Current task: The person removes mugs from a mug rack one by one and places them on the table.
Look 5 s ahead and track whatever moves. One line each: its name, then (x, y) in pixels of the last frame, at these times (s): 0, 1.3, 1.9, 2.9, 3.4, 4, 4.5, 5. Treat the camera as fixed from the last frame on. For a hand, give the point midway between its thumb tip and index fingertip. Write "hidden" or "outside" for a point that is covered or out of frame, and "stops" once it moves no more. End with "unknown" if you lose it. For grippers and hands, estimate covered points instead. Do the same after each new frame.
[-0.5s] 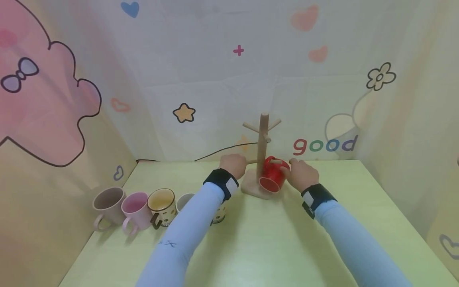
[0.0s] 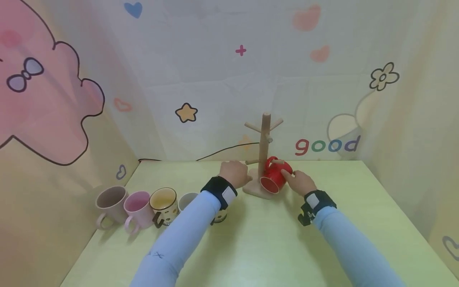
red mug with white interior: (276, 176) (276, 175) (278, 175) (286, 174) (292, 173) (296, 172) (296, 175) (288, 178)
left hand: (248, 177) (257, 186) (255, 188) (257, 187) (259, 186) (265, 182) (267, 181) (271, 183)
right hand: (288, 172) (277, 171) (280, 170) (287, 170) (294, 170) (299, 169) (300, 171) (291, 175)

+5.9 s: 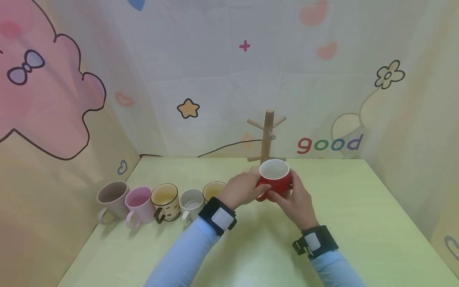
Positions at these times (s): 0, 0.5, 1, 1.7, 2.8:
red mug with white interior: (275, 179) (271, 181) (269, 183) (259, 189) (245, 200)
left hand: (269, 180) (267, 185) (265, 190) (257, 197) (247, 208)
right hand: (276, 178) (273, 181) (273, 184) (287, 191) unknown

